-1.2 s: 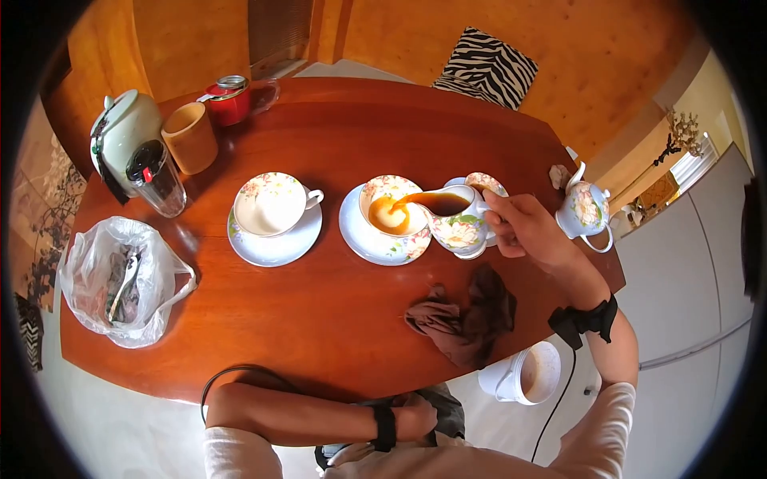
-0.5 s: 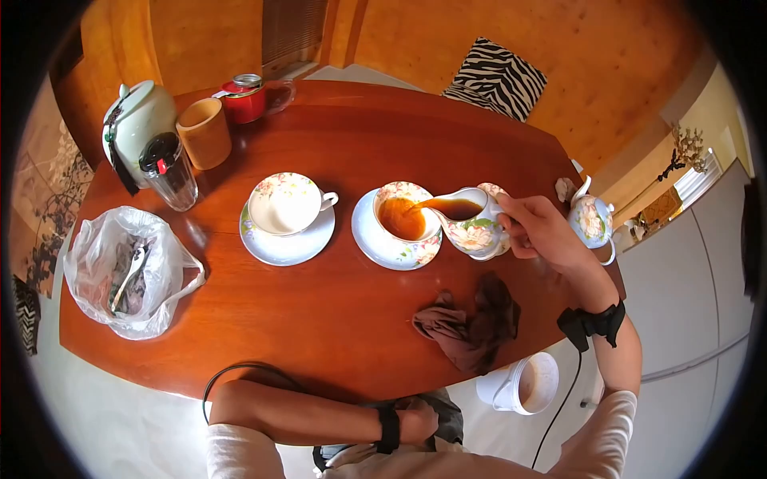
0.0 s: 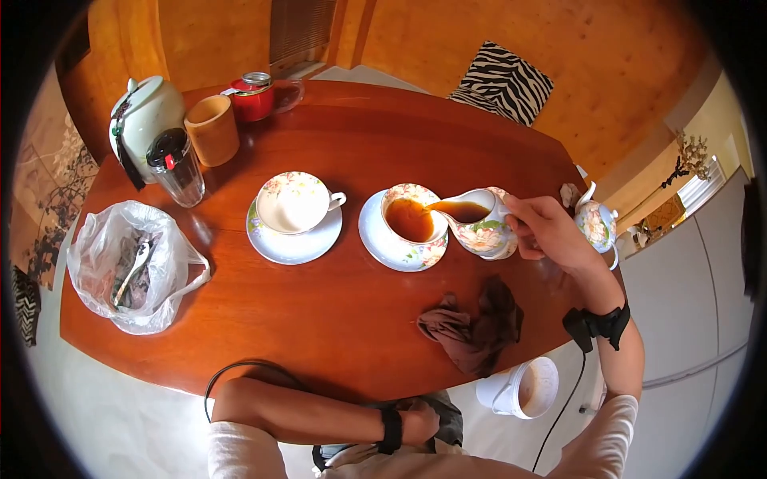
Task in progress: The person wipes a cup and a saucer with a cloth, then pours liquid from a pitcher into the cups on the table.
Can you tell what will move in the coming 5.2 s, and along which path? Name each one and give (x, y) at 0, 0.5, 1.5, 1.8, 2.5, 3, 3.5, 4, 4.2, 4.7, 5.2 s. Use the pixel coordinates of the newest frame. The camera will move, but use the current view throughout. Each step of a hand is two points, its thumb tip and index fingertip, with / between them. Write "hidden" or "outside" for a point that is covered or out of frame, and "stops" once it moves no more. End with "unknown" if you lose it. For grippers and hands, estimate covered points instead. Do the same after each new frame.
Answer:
small floral porcelain pitcher: (482, 224) (480, 224) (479, 224) (476, 223) (447, 181) (369, 171) (338, 180) (330, 186) (329, 185) (330, 182) (324, 172)
right hand: (509, 194)/(523, 233) (509, 196)/(521, 234) (512, 193)/(526, 229) (516, 199)/(528, 233) (503, 154)/(511, 198) (409, 130)/(437, 168) (359, 130)/(389, 167) (335, 145)/(369, 174) (332, 153)/(363, 178) (330, 156)/(357, 179) (321, 155)/(354, 170)

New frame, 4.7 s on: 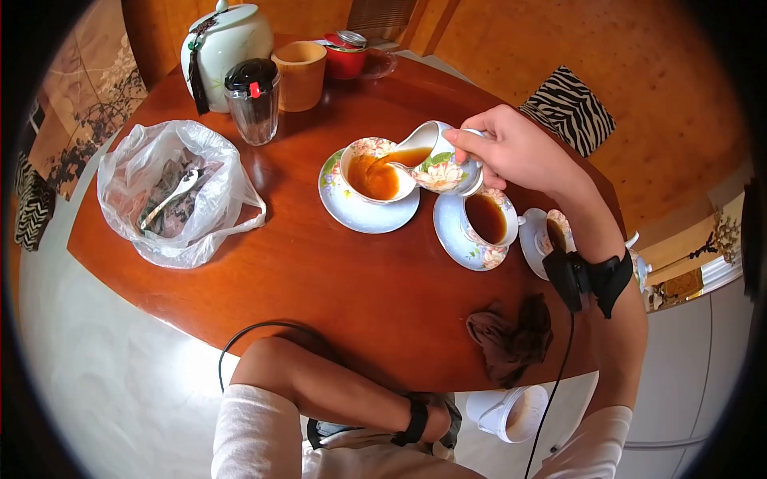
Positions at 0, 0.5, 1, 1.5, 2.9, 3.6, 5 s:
small floral porcelain pitcher: (439, 160) (437, 149) (433, 148) (433, 145) (437, 143) (439, 142) (624, 230)
right hand: (449, 136)/(464, 166) (441, 132)/(466, 156) (438, 139)/(458, 154) (444, 148)/(454, 146) (449, 161)/(460, 160) (452, 166)/(463, 166) (639, 252)/(628, 255)

